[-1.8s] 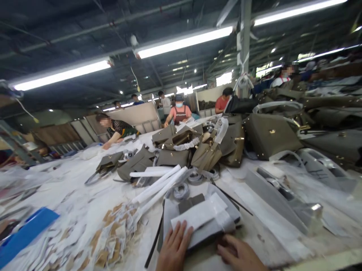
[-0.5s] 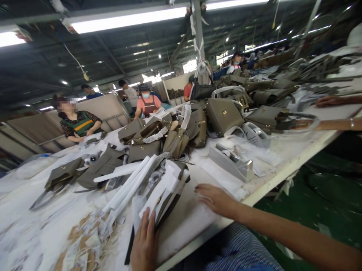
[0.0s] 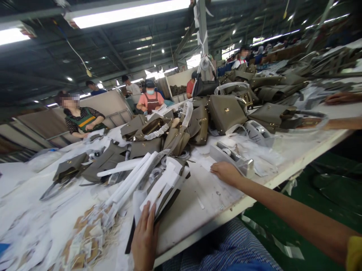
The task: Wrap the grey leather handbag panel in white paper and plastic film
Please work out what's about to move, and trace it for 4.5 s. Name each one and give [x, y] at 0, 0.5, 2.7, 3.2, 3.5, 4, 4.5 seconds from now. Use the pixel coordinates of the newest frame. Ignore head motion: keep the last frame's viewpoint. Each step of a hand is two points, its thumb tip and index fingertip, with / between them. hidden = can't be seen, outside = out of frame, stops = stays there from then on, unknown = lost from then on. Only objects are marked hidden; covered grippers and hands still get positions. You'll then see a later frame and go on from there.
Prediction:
grey leather handbag with white paper wrapping: [162, 188] [160, 188] [170, 176] [120, 136] [117, 152] [119, 150] [135, 154]
left hand: [154, 220]/[153, 206] [154, 218]/[150, 204] [158, 206]/[155, 192] [101, 188]/[82, 175] [113, 175]/[110, 164] [110, 176]/[104, 163] [114, 201]/[102, 184]
right hand: [211, 171]/[212, 173] [208, 169]/[206, 169] unknown

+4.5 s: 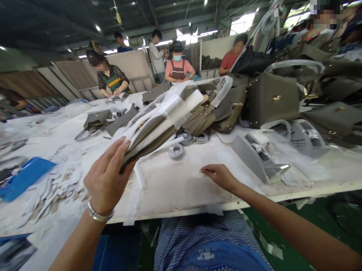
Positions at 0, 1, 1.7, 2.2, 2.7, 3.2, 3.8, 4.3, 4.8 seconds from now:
grey leather handbag with white paper wrapping: [161, 120] [155, 143] [162, 144] [178, 156] [199, 178] [202, 184] [202, 187] [205, 187] [203, 178]
translucent plastic film strip: [223, 162] [198, 143] [200, 195] [187, 199] [186, 217] [186, 217] [187, 215] [183, 215] [187, 215]
left hand: [135, 160]/[128, 141] [139, 171]/[132, 155] [143, 175]/[138, 158] [152, 188]/[151, 173] [170, 205]/[180, 198] [178, 200]/[188, 196] [181, 204]/[191, 200] [181, 202]/[192, 198] [187, 199]/[198, 192]
right hand: [202, 170]/[200, 170] [206, 131]/[203, 131] [184, 182]/[181, 170] [187, 148]/[187, 153] [231, 162]/[214, 165] [207, 159]/[205, 157] [188, 145]/[191, 147] [182, 157]/[183, 161] [194, 222]/[191, 210]

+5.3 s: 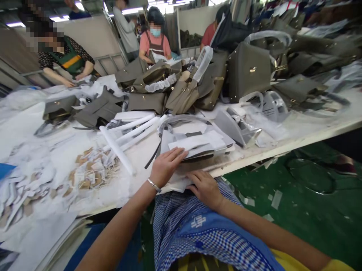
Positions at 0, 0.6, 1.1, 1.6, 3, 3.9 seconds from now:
grey leather handbag with white paper wrapping: [195, 145] [194, 147] [195, 152] [193, 151] [194, 147] [188, 150]
translucent plastic film strip: [181, 184] [176, 195] [179, 184] [170, 128] [175, 175] [173, 156]
left hand: [179, 161]/[187, 152] [180, 167]/[187, 159] [180, 172]/[188, 166] [181, 172]/[188, 165] [179, 172]/[176, 158] [177, 173]/[182, 163]
right hand: [188, 185]/[186, 175] [192, 178]/[186, 175] [177, 140]/[175, 140] [166, 119]/[169, 126] [179, 169]/[176, 169] [180, 156]/[175, 155]

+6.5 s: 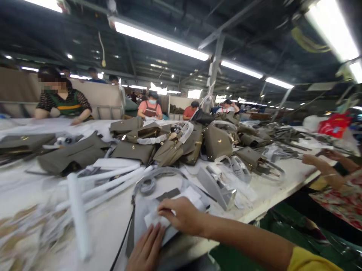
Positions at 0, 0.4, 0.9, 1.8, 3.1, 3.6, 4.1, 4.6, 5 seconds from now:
translucent plastic film strip: [158, 218] [163, 230] [164, 251] [167, 260] [155, 216] [155, 219] outside outside outside
right hand: [161, 214]/[158, 214] [170, 236]/[162, 235] [174, 264]/[164, 261] [170, 263]/[173, 252] [150, 207]/[152, 211] [149, 205]/[142, 199] [185, 252]/[172, 252] outside outside

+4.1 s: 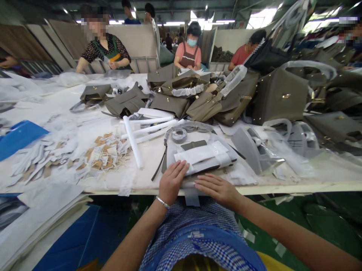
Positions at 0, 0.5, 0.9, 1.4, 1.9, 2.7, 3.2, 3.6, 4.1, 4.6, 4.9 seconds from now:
translucent plastic film strip: [191, 196] [194, 203] [198, 208] [186, 166] stops
small piece of clear tape: hidden hidden hidden hidden hidden [264, 148] [290, 157] [283, 173] [255, 172] [182, 158] [180, 159]
right hand: [206, 189]/[195, 184] [199, 199]/[190, 197] [207, 206]/[194, 204] [187, 159]/[184, 160] [182, 158]/[186, 153] [262, 143]/[265, 149] [298, 148]/[292, 156] [286, 172]/[284, 175] [261, 176]/[256, 175] [186, 158]/[186, 157] [183, 158]/[182, 158]

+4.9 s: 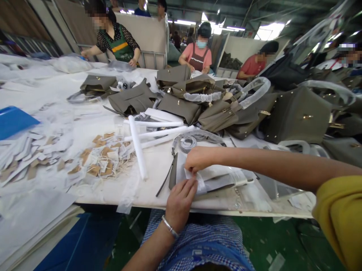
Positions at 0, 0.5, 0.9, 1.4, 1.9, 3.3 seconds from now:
small piece of clear tape: [190, 173] [188, 168] [187, 163] hidden hidden hidden
right hand: [194, 173]/[192, 172] [189, 170]/[190, 162] [188, 165]/[188, 158] [188, 167]/[186, 160] [191, 160]/[185, 159] [190, 176]/[185, 161]

